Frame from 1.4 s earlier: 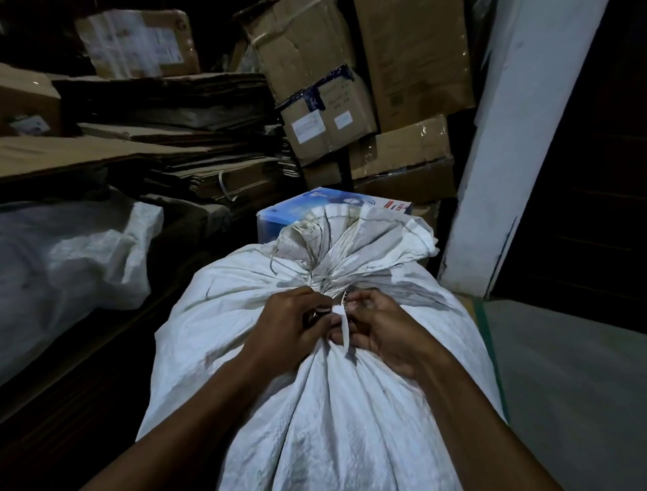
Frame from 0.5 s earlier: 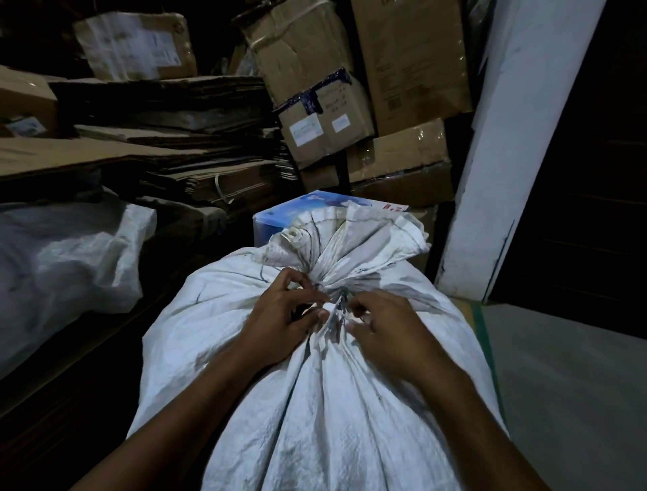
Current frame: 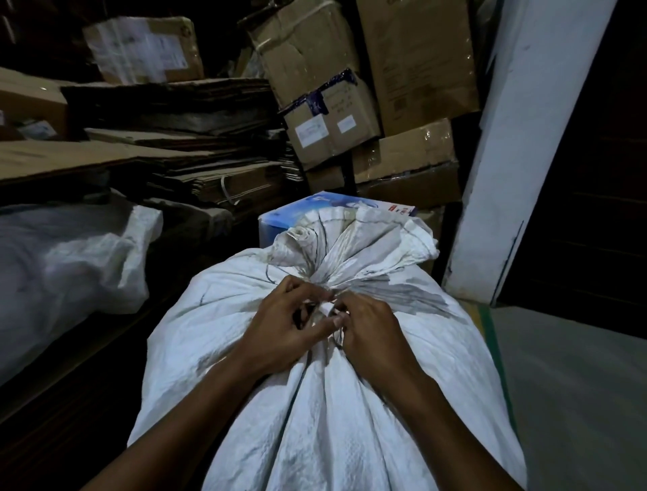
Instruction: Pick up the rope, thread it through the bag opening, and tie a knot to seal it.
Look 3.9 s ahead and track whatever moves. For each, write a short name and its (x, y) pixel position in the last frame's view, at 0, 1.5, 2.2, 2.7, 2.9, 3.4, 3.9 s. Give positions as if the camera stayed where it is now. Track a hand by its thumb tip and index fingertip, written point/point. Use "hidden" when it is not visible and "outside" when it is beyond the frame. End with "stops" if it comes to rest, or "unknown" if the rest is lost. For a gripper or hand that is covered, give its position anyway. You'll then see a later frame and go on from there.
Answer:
thin white plastic rope: (329, 309) (324, 298) (321, 302) (301, 298) (299, 300) (305, 299) (306, 298)
left hand: (338, 314)/(331, 296) (317, 307)/(325, 292) (312, 319)/(321, 304) (299, 299)/(297, 288) (303, 302)/(303, 300) (304, 296)/(300, 301) (303, 293)/(299, 300)
right hand: (344, 323)/(333, 312) (339, 311)/(324, 298) (335, 309)/(325, 311) (311, 312)/(307, 312) (307, 328)/(306, 326) (319, 305)/(333, 313) (321, 306)/(334, 315)

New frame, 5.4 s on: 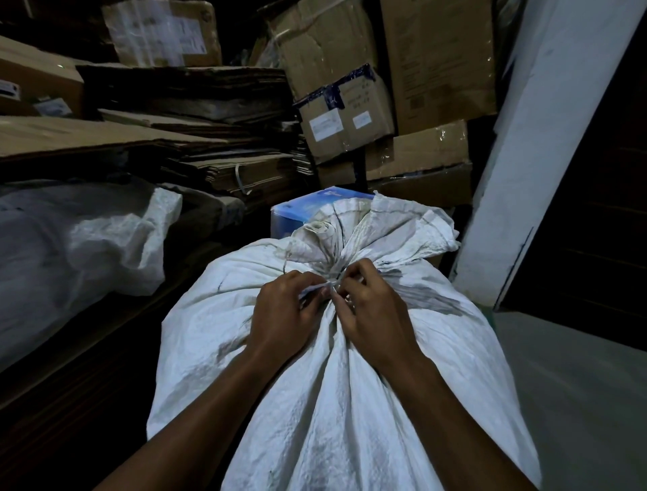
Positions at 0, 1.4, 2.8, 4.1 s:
thin white plastic rope: (326, 286) (322, 297) (298, 278) (336, 285)
left hand: (325, 287)/(325, 285) (329, 284)/(330, 280) (310, 286)/(313, 280) (328, 270)/(327, 269)
right hand: (335, 290)/(342, 293) (330, 294)/(333, 287) (310, 310)/(306, 272) (336, 304)/(332, 286)

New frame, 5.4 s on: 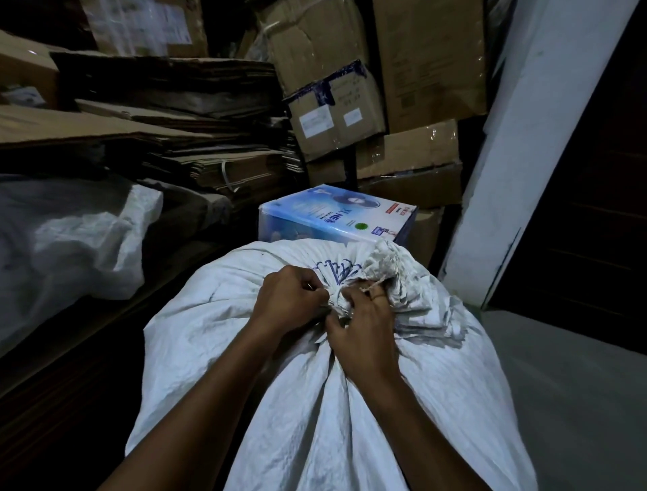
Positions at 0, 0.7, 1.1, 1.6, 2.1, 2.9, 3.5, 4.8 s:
thin white plastic rope: (336, 296) (340, 297) (338, 298) (337, 294) (338, 292) (342, 293) (341, 289) (343, 270)
left hand: (323, 294)/(323, 296) (323, 303)/(338, 300) (318, 307)/(338, 309) (338, 297)/(338, 286) (337, 294)/(337, 285) (328, 297)/(330, 301) (345, 293)/(346, 280) (343, 272)/(347, 264)
right hand: (333, 314)/(340, 292) (335, 315)/(339, 295) (333, 315)/(338, 293) (350, 297)/(347, 290) (356, 300)/(348, 289) (347, 302)/(352, 289) (356, 293)/(362, 286) (338, 302)/(342, 277)

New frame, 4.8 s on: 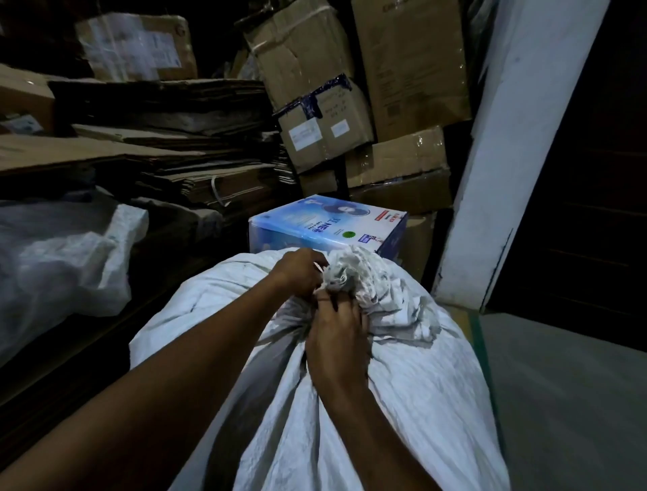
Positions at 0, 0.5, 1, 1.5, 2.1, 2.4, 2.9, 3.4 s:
white woven sack: (315, 375) (324, 374) (323, 364) (319, 356) (313, 360) (313, 363) (316, 358) (315, 368)
thin white plastic rope: (320, 278) (307, 288) (313, 283) (304, 277) hidden hidden hidden hidden
left hand: (322, 280)/(327, 273) (322, 283)/(336, 261) (321, 243)/(314, 236) (315, 244)/(309, 228) (326, 258)/(318, 192) (346, 253)/(341, 219) (328, 231)/(309, 225) (278, 300)/(359, 254)
right hand: (314, 311)/(318, 285) (301, 315)/(297, 306) (319, 290)/(338, 298) (287, 273)/(334, 254) (301, 283)/(330, 258) (288, 292)/(329, 267) (291, 290)/(345, 266) (297, 289)/(322, 280)

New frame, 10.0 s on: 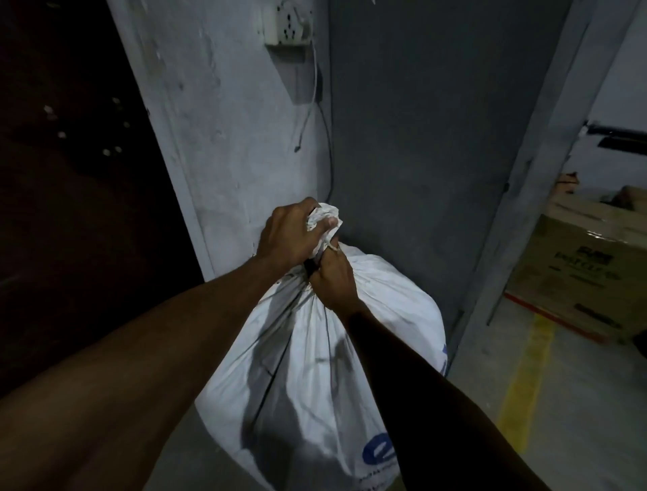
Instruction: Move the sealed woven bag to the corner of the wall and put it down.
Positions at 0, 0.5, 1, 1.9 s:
white woven sack: (321, 359) (316, 394) (320, 387) (318, 385)
thin white plastic rope: (333, 248) (325, 314) (325, 329) (318, 347)
left hand: (334, 217)/(320, 210) (329, 295)/(319, 284) (333, 319)/(324, 297) (315, 347)/(301, 321)
right hand: (314, 264)/(314, 241) (310, 316)/(312, 298) (312, 327)/(326, 309) (317, 337)/(332, 316)

